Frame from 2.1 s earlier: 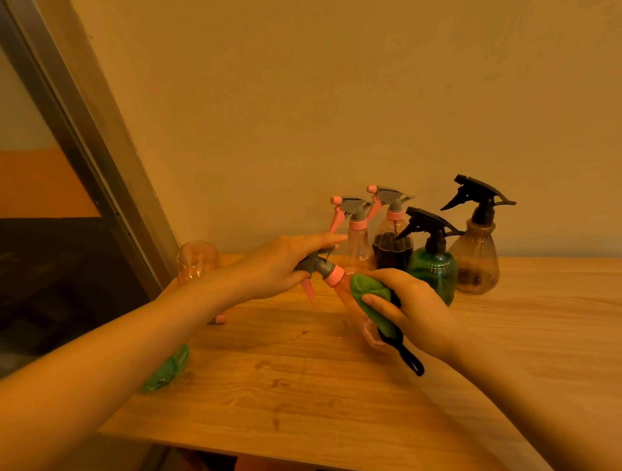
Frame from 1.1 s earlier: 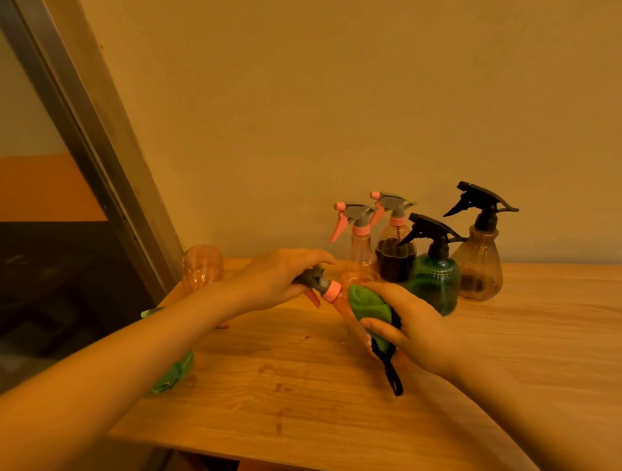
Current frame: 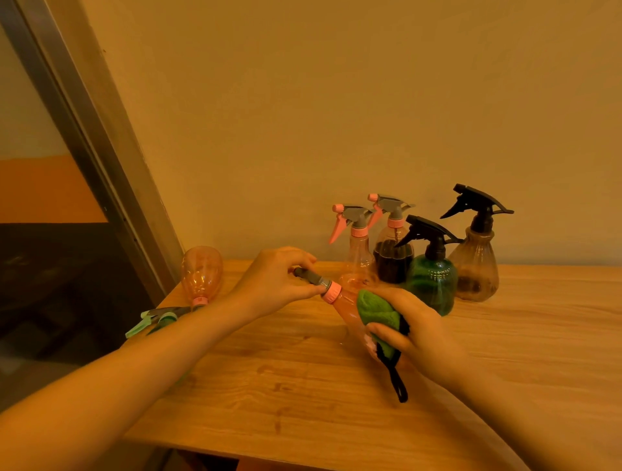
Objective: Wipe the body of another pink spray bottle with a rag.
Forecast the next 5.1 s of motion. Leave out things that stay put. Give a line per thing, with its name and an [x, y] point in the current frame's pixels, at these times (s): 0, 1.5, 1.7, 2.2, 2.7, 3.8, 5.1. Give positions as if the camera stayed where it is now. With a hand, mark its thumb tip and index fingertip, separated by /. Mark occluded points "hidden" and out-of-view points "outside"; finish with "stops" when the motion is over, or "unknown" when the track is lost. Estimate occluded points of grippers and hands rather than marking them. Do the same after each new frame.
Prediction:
pink conical spray bottle: [349, 310] [351, 314] [351, 314] [344, 314] [353, 320] [357, 323] [333, 298]
green rag with black trim: [381, 321] [395, 331] [394, 333] [361, 321] [392, 325] [408, 336] [387, 295]
left hand: [322, 288]/[317, 272] [320, 302]/[319, 268] [320, 305]/[324, 260] [315, 314]/[334, 261] [306, 323]/[333, 266] [335, 337]/[362, 283] [347, 325]/[331, 279]
right hand: [368, 325]/[363, 288] [381, 337]/[377, 300] [380, 338]/[376, 299] [351, 331]/[346, 286] [378, 326]/[372, 305] [393, 343]/[391, 305] [368, 304]/[380, 248]

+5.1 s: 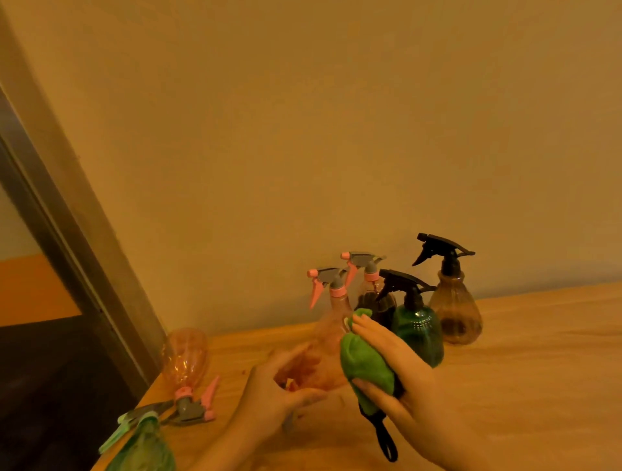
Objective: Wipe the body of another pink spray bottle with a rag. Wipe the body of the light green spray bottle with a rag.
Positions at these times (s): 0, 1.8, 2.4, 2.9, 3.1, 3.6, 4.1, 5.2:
pink conical spray bottle: [321, 367] [361, 336] [373, 336] stops
green rag with black trim: [366, 366] [481, 388] [482, 388] [469, 400] [438, 421] [326, 408] outside [273, 362]
light green spray bottle: [144, 447] [144, 447] [144, 447] [144, 447] [144, 447] [144, 447] [144, 447] outside
left hand: [335, 403]/[314, 350] [358, 330]/[360, 319] [391, 325]/[408, 304] [380, 309]/[393, 289] [327, 309]/[336, 279] [223, 377]/[225, 353] [188, 432]/[186, 428] [192, 430]/[192, 419]
right hand: [350, 378]/[351, 317] [464, 387]/[462, 358] [464, 388]/[462, 357] [460, 403]/[452, 369] [428, 420]/[417, 388] [313, 408]/[310, 377] outside [264, 362]/[261, 351]

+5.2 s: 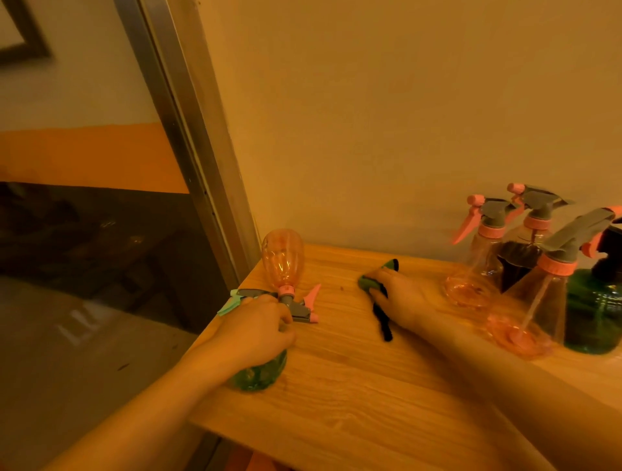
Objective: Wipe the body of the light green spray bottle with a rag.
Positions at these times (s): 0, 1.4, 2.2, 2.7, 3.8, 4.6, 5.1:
green rag with black trim: [377, 287] [378, 350] [436, 373] [460, 379] [456, 352] [480, 376] [444, 388]
light green spray bottle: [257, 357] [258, 364] [291, 407] [332, 387] [374, 353] [374, 351] [369, 349]
left hand: [299, 329]/[296, 318] [289, 369]/[272, 320] [311, 460]/[308, 377] [331, 430]/[345, 370] [352, 367]/[373, 334] stops
right hand: [369, 285]/[364, 273] [369, 360]/[355, 336] [428, 381]/[414, 351] [452, 388]/[436, 355] [451, 342]/[437, 311] [481, 373]/[458, 340] [453, 396]/[423, 361]

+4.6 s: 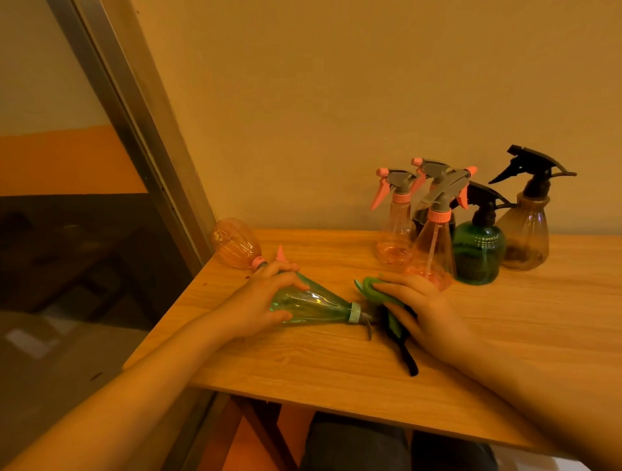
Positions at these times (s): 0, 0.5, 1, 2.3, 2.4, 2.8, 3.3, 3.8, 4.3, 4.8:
green rag with black trim: [387, 304] [364, 319] [366, 306] [402, 303] [403, 304] [408, 299] [414, 293] [411, 296] [409, 291] [359, 305]
light green spray bottle: [316, 305] [312, 304] [316, 305] [307, 295] [306, 295] [307, 295] [304, 286] [306, 275] [310, 303] [307, 297]
left hand: [294, 317]/[308, 287] [294, 317]/[310, 286] [295, 316]/[309, 286] [283, 313]/[300, 274] [285, 312]/[301, 272] [289, 323]/[301, 269] [284, 301]/[285, 263] [293, 298]/[288, 255] [286, 297]/[296, 270] [289, 290]/[294, 266]
right hand: [386, 301]/[372, 281] [370, 323]/[348, 302] [372, 306]/[356, 284] [403, 304]/[391, 288] [397, 307]/[390, 285] [400, 312]/[397, 275] [404, 304]/[401, 271] [403, 307]/[398, 273] [406, 303]/[398, 267] [353, 306]/[337, 277]

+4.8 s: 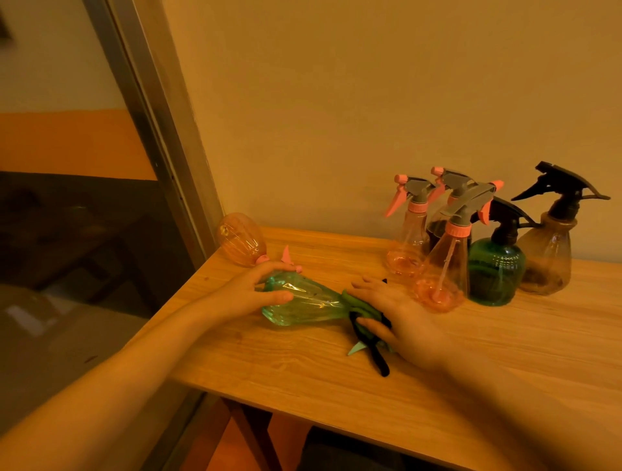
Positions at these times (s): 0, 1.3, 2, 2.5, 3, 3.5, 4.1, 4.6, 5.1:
green rag with black trim: [365, 316] [410, 329] [419, 323] stops
light green spray bottle: [311, 302] [318, 302] [325, 301] [321, 310] [339, 305] [333, 305] [344, 303] [343, 304] [330, 299]
left hand: [292, 294]/[300, 269] [299, 285]/[306, 265] [313, 297]/[314, 260] [316, 281]/[309, 252] [345, 281]/[310, 251] [350, 297]/[333, 245] [339, 331]/[335, 261] [312, 343]/[300, 326] [284, 307]/[286, 293]
right hand: [358, 317]/[344, 285] [408, 335]/[395, 304] [413, 329]/[404, 293] [412, 331]/[400, 300] stops

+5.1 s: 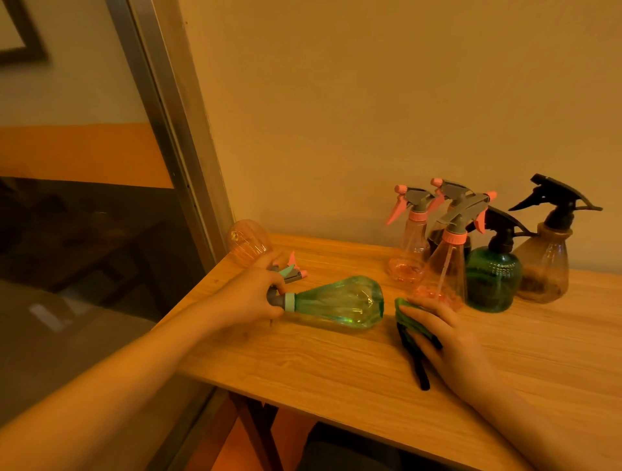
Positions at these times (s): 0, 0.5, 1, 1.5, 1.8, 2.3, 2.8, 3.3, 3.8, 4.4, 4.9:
green rag with black trim: [414, 326] [417, 324] [349, 283] [373, 295] [352, 285] [374, 302] [385, 312] [360, 285] [368, 306] [359, 305] [363, 313]
light green spray bottle: [332, 301] [343, 292] [337, 285] [341, 285] [343, 283] [342, 288] [346, 288] [348, 276] [345, 284] [336, 283] [333, 289]
left hand: [288, 308]/[291, 294] [300, 275]/[295, 236] [309, 271]/[308, 228] [306, 272]/[311, 228] [314, 268]/[328, 223] [307, 272]/[319, 228] [319, 263]/[309, 212] [325, 251]/[331, 213] [312, 225]/[313, 230] [294, 250]/[304, 231] [308, 259]/[315, 232]
right hand: [410, 335]/[398, 306] [412, 327]/[404, 299] [343, 286]/[335, 262] [362, 311]/[361, 268] [339, 291]/[335, 253] [359, 322]/[361, 271] [370, 330]/[374, 283] [345, 288]/[352, 249] [351, 321]/[361, 268] [342, 317]/[350, 268] [345, 329]/[354, 275]

